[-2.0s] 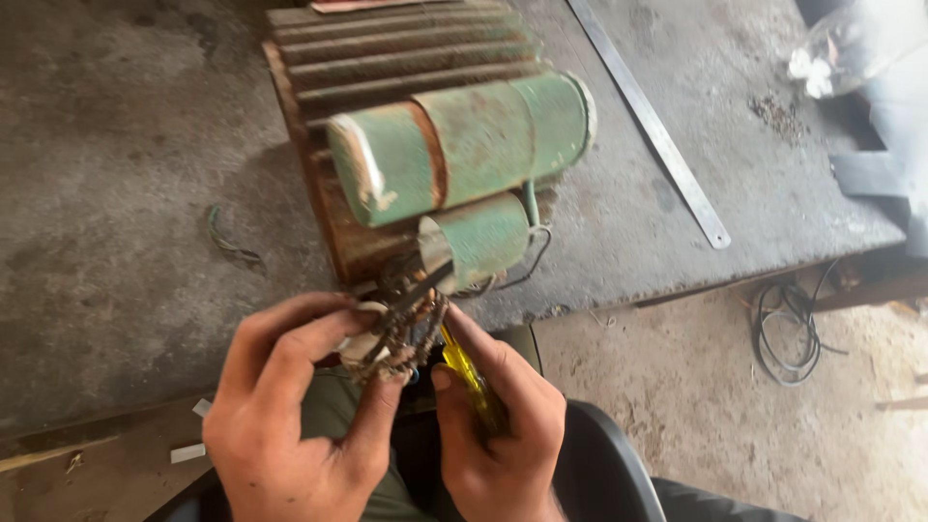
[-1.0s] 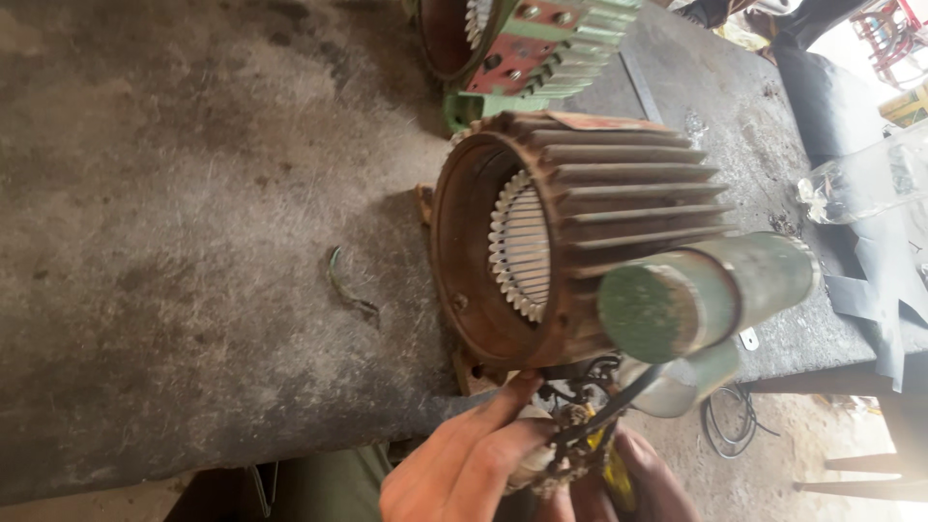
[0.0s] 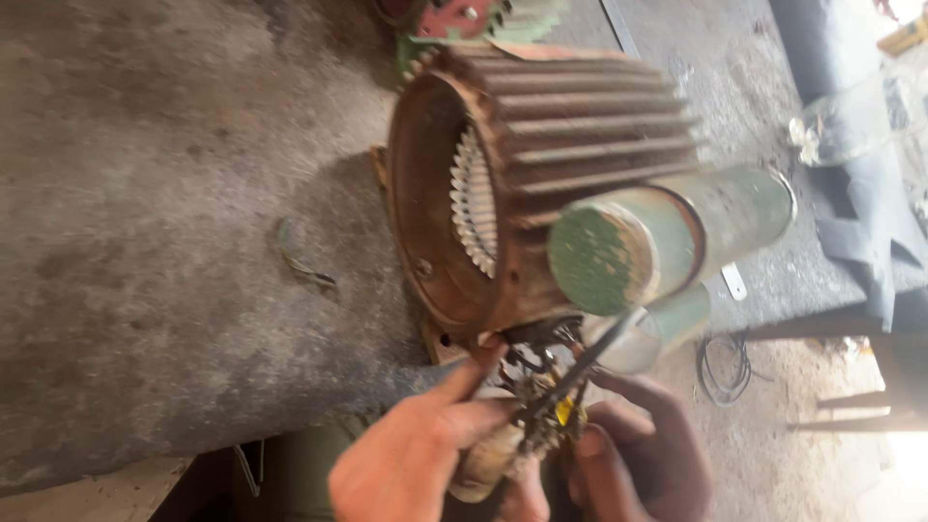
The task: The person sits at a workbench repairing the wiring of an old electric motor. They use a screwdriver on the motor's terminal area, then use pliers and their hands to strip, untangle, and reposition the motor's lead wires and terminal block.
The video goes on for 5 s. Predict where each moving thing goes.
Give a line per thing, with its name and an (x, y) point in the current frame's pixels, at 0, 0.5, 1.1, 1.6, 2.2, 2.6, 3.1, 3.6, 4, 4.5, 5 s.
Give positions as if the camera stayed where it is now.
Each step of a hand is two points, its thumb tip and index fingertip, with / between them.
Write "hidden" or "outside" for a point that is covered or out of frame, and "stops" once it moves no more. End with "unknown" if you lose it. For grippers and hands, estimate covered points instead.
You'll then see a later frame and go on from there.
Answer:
yellow screwdriver: (566, 413) (561, 408) (536, 394) (546, 407) (565, 415) (573, 403) (555, 403) (583, 416) (617, 460) (627, 449) (639, 438)
white cylindrical capacitor: (486, 461) (464, 446) (425, 461) (465, 451) (484, 456) (488, 452) (493, 473) (496, 472) hidden hidden hidden
terminal block with tangled wires: (542, 384) (525, 379) (484, 367) (505, 364) (531, 368) (531, 367) (531, 376) (540, 382) (587, 409) (583, 405) (580, 401)
left hand: (539, 402)/(504, 379) (494, 444)/(459, 412) (452, 451)/(420, 396) (492, 418)/(475, 332) (517, 411)/(483, 334) (527, 401)/(490, 333) (522, 408)/(489, 328) (529, 428)/(489, 333) (537, 431)/(540, 375) (582, 446)/(582, 407) (553, 424)/(550, 378)
right hand: (584, 423)/(602, 370) (599, 404)/(567, 378) (576, 415)/(544, 373) (537, 419)/(550, 377) (551, 408)/(567, 381) (598, 414)/(572, 365) (568, 427)/(565, 356) (564, 423)/(583, 388) (609, 430)/(610, 375) (628, 434)/(631, 379) (641, 439)/(644, 380)

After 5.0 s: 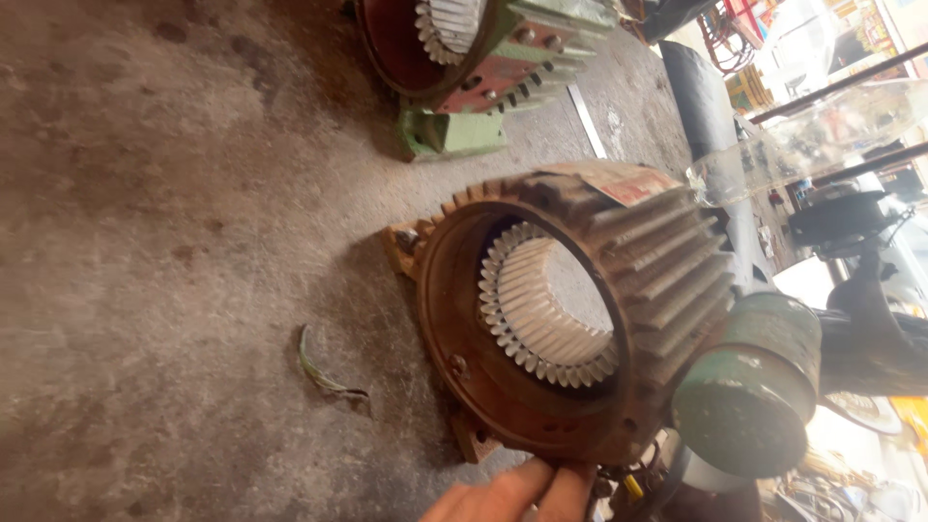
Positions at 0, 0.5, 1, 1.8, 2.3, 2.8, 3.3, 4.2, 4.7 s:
yellow screwdriver: (632, 486) (612, 476) (603, 487) (588, 507) (596, 511) (591, 515) (587, 518) (613, 453) (598, 472)
white cylindrical capacitor: hidden hidden hidden hidden outside (516, 519) (530, 509) (516, 512) (528, 510)
terminal block with tangled wires: (604, 474) (608, 475) (579, 479) (447, 484) (574, 507) (575, 499) (570, 496) (547, 469) (558, 475)
left hand: (578, 496)/(574, 453) (567, 500)/(559, 441) (524, 493)/(531, 440) (422, 452)/(423, 410) outside/(541, 481) outside/(546, 480) (565, 517)/(570, 466) (532, 494)/(525, 439) (545, 490)/(545, 435)
right hand: (638, 490)/(626, 428) (639, 477)/(624, 412) (634, 496)/(605, 424) outside/(581, 485) outside/(592, 488) outside/(580, 491) outside/(586, 503) (591, 461)/(588, 444) (579, 479)/(583, 447)

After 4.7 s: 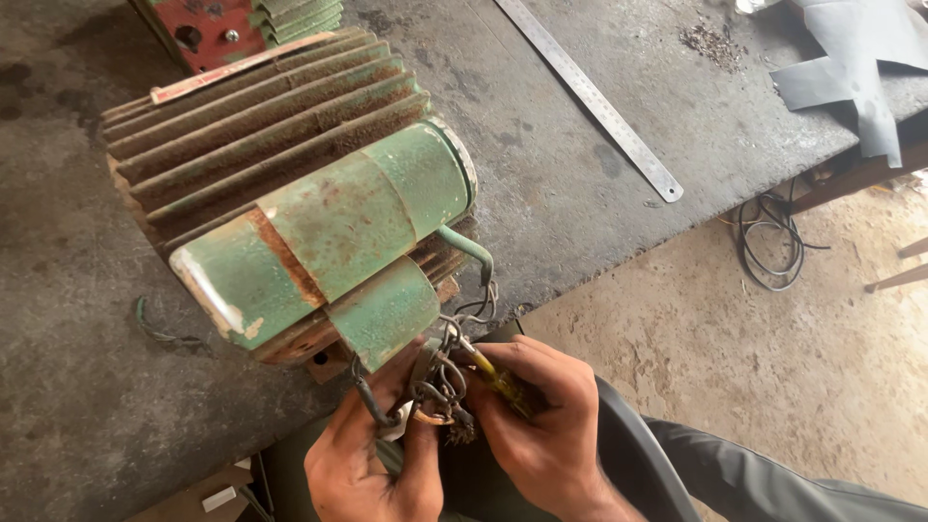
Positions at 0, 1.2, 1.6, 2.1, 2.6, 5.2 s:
yellow screwdriver: (494, 377) (501, 342) (577, 298) (565, 231) (539, 367) (495, 392)
white cylindrical capacitor: (396, 422) hidden hidden (372, 432) hidden (400, 471)
terminal block with tangled wires: (439, 386) (468, 393) (441, 400) (425, 388) hidden outside
left hand: (428, 402)/(412, 348) (431, 411)/(425, 371) (408, 410)/(399, 368) (396, 427)/(377, 375) (441, 375)/(303, 252) unknown
right hand: (473, 387)/(467, 354) (487, 362)/(477, 354) (530, 311)/(533, 305) (536, 240)/(541, 212) (541, 392)/(540, 334) (488, 411)/(488, 380)

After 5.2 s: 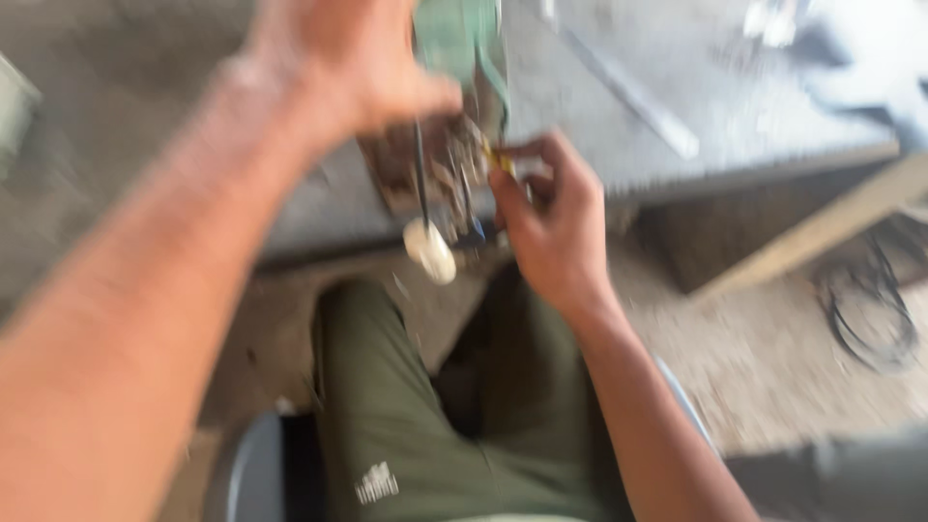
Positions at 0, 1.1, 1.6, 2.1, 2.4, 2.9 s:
yellow screwdriver: (500, 160) (477, 147) (478, 150) (485, 160) (486, 164) (474, 152)
right hand: (493, 169)/(497, 155) (492, 130)/(482, 133) (489, 128)/(480, 136) (498, 135)/(484, 143) (497, 136)/(480, 137) (481, 121)/(479, 134)

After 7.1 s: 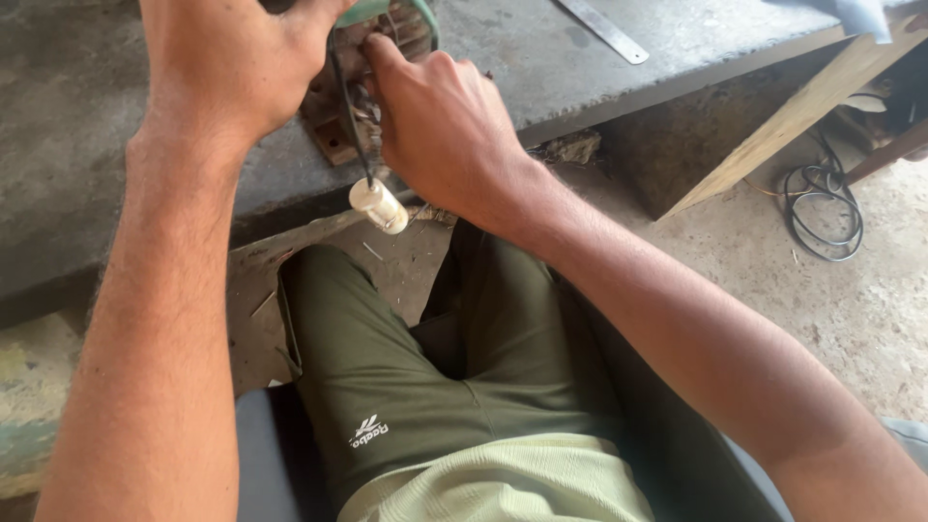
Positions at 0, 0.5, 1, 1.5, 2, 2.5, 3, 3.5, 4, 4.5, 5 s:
yellow screwdriver: hidden (386, 88) (462, 57) (539, 26) outside outside stops
white cylindrical capacitor: (378, 204) (378, 204) (378, 204) (378, 204) (380, 219) (425, 264) (222, 112) (266, 80) (262, 75) (253, 97) (261, 117)
terminal block with tangled wires: hidden hidden (393, 117) (393, 117) (393, 117) (430, 112) outside (474, 48) (481, 51) (467, 34) (490, 37)
right hand: (387, 88)/(380, 52) (373, 52)/(357, 35) (376, 65)/(363, 45) (549, 41)/(539, 21) (529, 23)/outside (433, 130)/(426, 85) outside outside outside/(505, 16) (457, 75)/outside (477, 45)/outside

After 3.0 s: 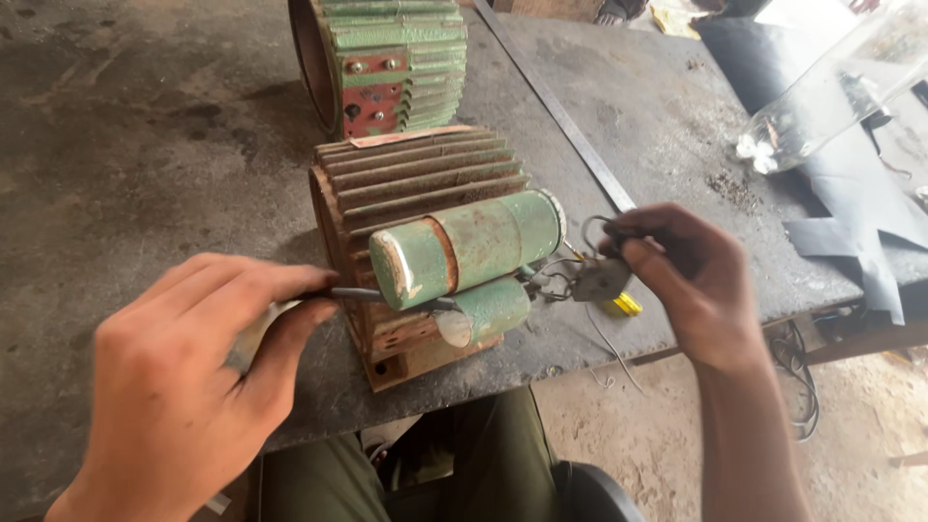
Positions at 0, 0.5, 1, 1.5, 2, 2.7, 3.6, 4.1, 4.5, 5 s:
white cylindrical capacitor: (261, 334) (319, 285) (317, 279) (297, 293) (300, 321) (304, 361) stops
terminal block with tangled wires: (602, 273) (548, 288) (557, 301) (555, 304) (570, 291) (575, 328) (497, 429) (515, 422) (476, 437) (472, 441)
left hand: (319, 312)/(310, 285) (328, 302)/(317, 260) (351, 338)/(314, 262) (347, 358)/(294, 273) (400, 376)/(319, 238) (386, 403)/(280, 292) (477, 468)/(444, 424) (443, 455)/(439, 416) (473, 483)/(451, 427) (438, 441)/(430, 412)
right hand: (621, 255)/(612, 230) (559, 241)/(561, 235) (605, 264)/(590, 274) (535, 341)/(589, 258) (551, 285)/(538, 245) (556, 374)/(587, 283) (512, 511)/(503, 475) outside/(585, 472) (462, 478)/(474, 453) (511, 458)/(550, 399)

